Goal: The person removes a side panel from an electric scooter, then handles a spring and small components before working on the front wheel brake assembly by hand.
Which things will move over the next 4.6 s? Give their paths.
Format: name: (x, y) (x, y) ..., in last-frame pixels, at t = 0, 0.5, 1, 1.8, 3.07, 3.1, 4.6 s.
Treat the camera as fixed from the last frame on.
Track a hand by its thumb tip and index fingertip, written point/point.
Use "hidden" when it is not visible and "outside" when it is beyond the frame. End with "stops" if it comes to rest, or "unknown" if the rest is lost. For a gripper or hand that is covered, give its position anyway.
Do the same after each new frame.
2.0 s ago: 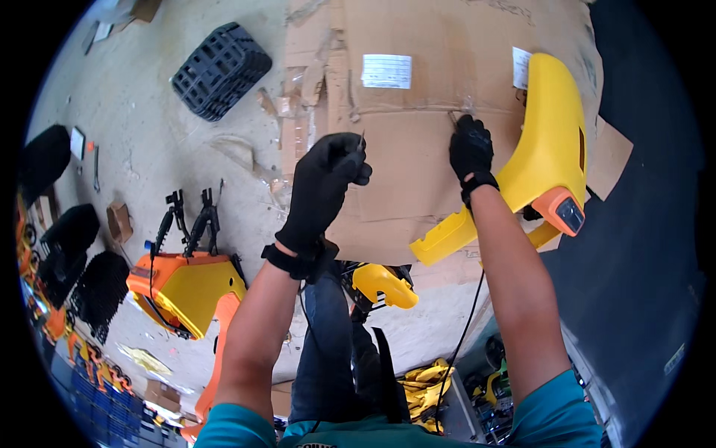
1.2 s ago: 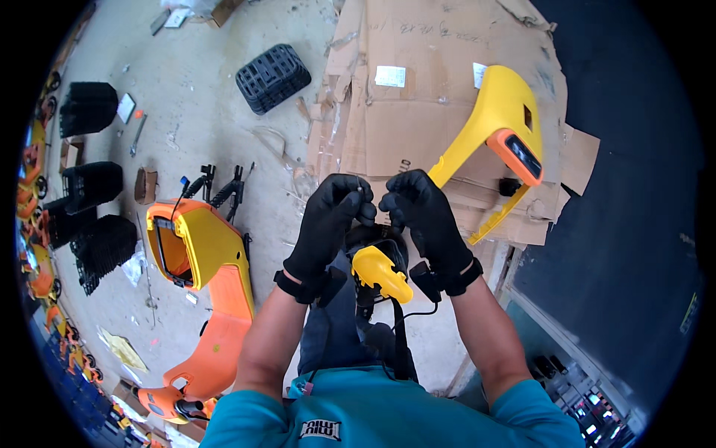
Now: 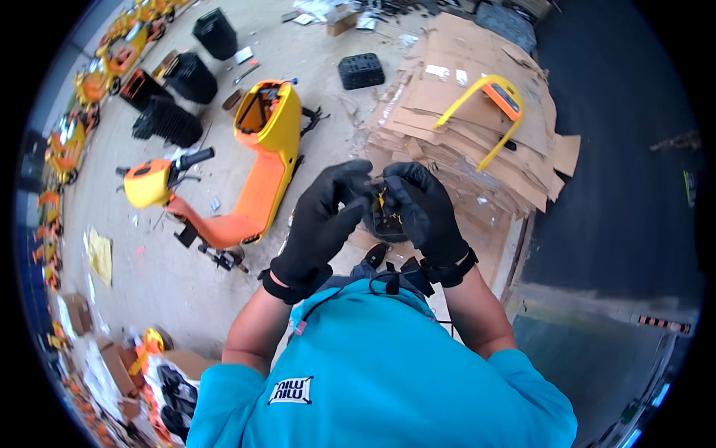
small metal coil spring: (377, 185) (278, 293) (271, 300) (306, 302) (314, 319) (313, 319) (224, 290)
small metal pin-shaped fastener: (343, 212) (260, 295) (252, 304) (289, 308) (297, 329) (296, 330) (219, 342)
left hand: (364, 208)/(365, 172) (259, 305)/(263, 295) (251, 314)/(258, 303) (289, 316)/(291, 308) (298, 337)/(300, 335) (297, 338)/(299, 336) (219, 345)/(222, 342)
right hand: (397, 177)/(391, 171) (294, 270)/(283, 266) (284, 287)/(272, 283) (318, 285)/(311, 273) (317, 314)/(315, 312) (317, 314)/(314, 312) (219, 285)/(222, 282)

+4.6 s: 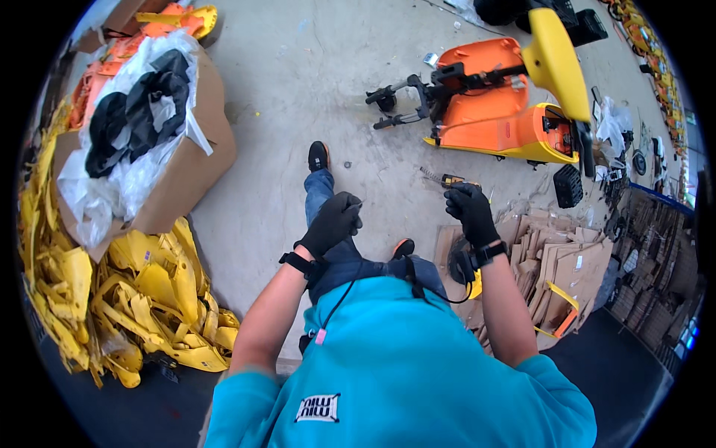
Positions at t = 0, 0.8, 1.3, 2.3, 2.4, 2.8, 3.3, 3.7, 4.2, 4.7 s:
small metal pin-shaped fastener: (360, 204) (338, 189) (328, 182) (339, 144) (344, 155) (391, 208) (441, 269) (501, 272) (559, 273) (600, 247)
left hand: (357, 208)/(361, 207) (324, 185)/(330, 187) (319, 183)/(324, 186) (331, 144)/(336, 145) (337, 154)/(342, 152) (356, 205)/(367, 198) (434, 272)/(441, 265) (475, 264)/(477, 256) (550, 204)/(545, 203) (572, 157)/(564, 156)
right hand: (455, 190)/(453, 187) (384, 128)/(383, 131) (384, 126)/(385, 123) (348, 148)/(347, 144) (354, 158)/(354, 154) (373, 215)/(372, 203) (439, 280)/(440, 275) (483, 294)/(481, 281) (564, 276)/(563, 268) (603, 257)/(605, 250)

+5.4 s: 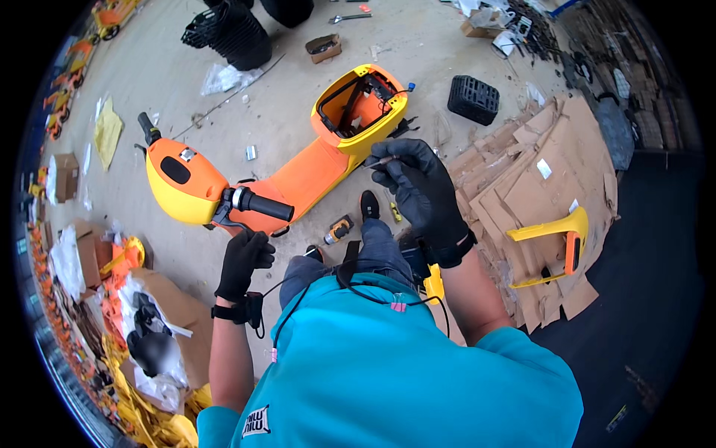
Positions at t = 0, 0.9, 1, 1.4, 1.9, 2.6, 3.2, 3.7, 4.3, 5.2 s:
small metal pin-shaped fastener: (383, 161) (400, 112) (400, 112) (387, 131) hidden hidden hidden hidden hidden hidden
left hand: (262, 234)/(266, 241) (272, 209)/(278, 216) (273, 208)/(278, 216) (273, 207)/(280, 216) (274, 207)/(279, 215) (275, 210)/(280, 219) (272, 207)/(278, 217) (285, 216)/(288, 221) (230, 297)/(234, 297) (274, 335)/(275, 337)
right hand: (394, 161)/(390, 148) (415, 112)/(402, 95) (412, 111)/(401, 96) (397, 127)/(390, 123) (382, 153)/(379, 151) (352, 103)/(352, 101) (413, 222)/(415, 215) (415, 252)/(416, 247) (404, 294)/(411, 288) (411, 332)/(415, 329)

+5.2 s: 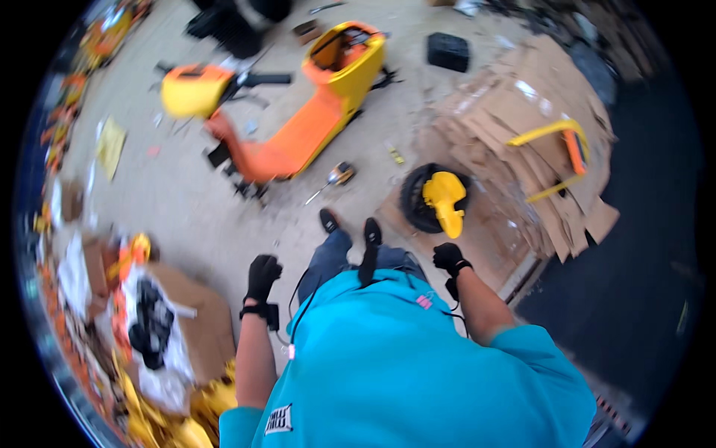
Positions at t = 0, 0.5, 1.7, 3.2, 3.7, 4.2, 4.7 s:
left hand: (276, 260)/(277, 264) (275, 325)/(278, 326) (277, 333)/(272, 336) (275, 338)/(273, 342) (277, 337)/(274, 340) (266, 335)/(265, 337) (225, 332)/(224, 333)
right hand: (434, 262)/(437, 257) (418, 237)/(420, 237) (362, 270)/(365, 269) (343, 272)/(346, 277) (347, 275)/(350, 276) (348, 265)/(345, 260) (258, 208)/(260, 210)

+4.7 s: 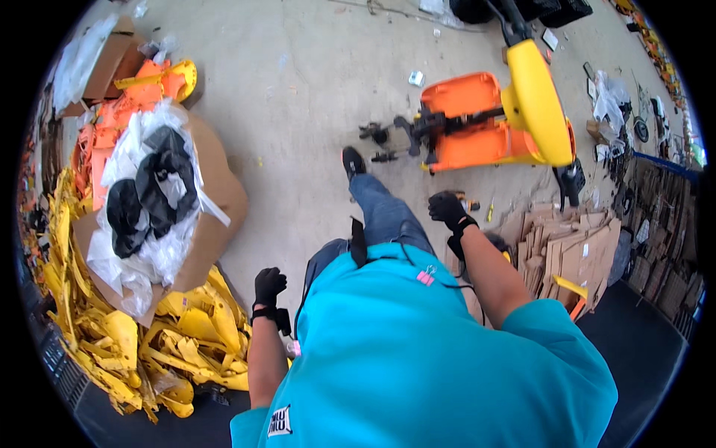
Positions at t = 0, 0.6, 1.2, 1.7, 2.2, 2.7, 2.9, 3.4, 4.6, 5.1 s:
left hand: (282, 277)/(279, 278) (247, 166)/(249, 170) (243, 56)/(242, 59) (278, 25)/(278, 23) outside (445, 15)/(442, 17) (444, 11)/(439, 13) (413, 21)/(409, 22) (376, 134)/(377, 134) (383, 132)/(385, 136)
right hand: (435, 206)/(435, 209) (431, 172)/(432, 177) (386, 156)/(385, 160) (354, 174)/(351, 179) (322, 189)/(318, 191) (312, 195)/(311, 197) (315, 185)/(313, 187) (334, 110)/(329, 110) (349, 116)/(348, 119) (365, 129)/(363, 134)

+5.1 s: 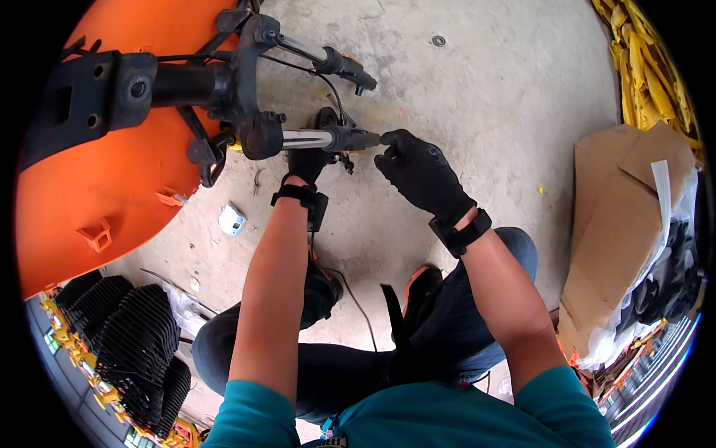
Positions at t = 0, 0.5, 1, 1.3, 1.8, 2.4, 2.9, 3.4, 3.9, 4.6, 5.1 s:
round black drum brake plate: (329, 128) (325, 132) (329, 134) (328, 136) (326, 139) (313, 144) (314, 142) (316, 145) (335, 135) (346, 132) (344, 131)
left hand: (333, 140)/(332, 131) (306, 136)/(308, 130) (314, 127)/(324, 129) (321, 128)/(333, 128) (328, 134)/(338, 129) (318, 140)/(326, 134) (342, 145)/(340, 135) (338, 145)/(344, 143) (345, 175)/(346, 138) (350, 166)/(352, 144) (348, 164)/(352, 147)
right hand: (383, 159)/(390, 149) (384, 175)/(384, 177) (363, 171)/(353, 176) (366, 172)/(356, 175) (372, 165)/(357, 168) (361, 168)/(349, 173) (361, 163)/(347, 169) (358, 165)/(345, 171) (364, 165)/(354, 175) (365, 169)/(350, 171) (362, 170)/(351, 168)

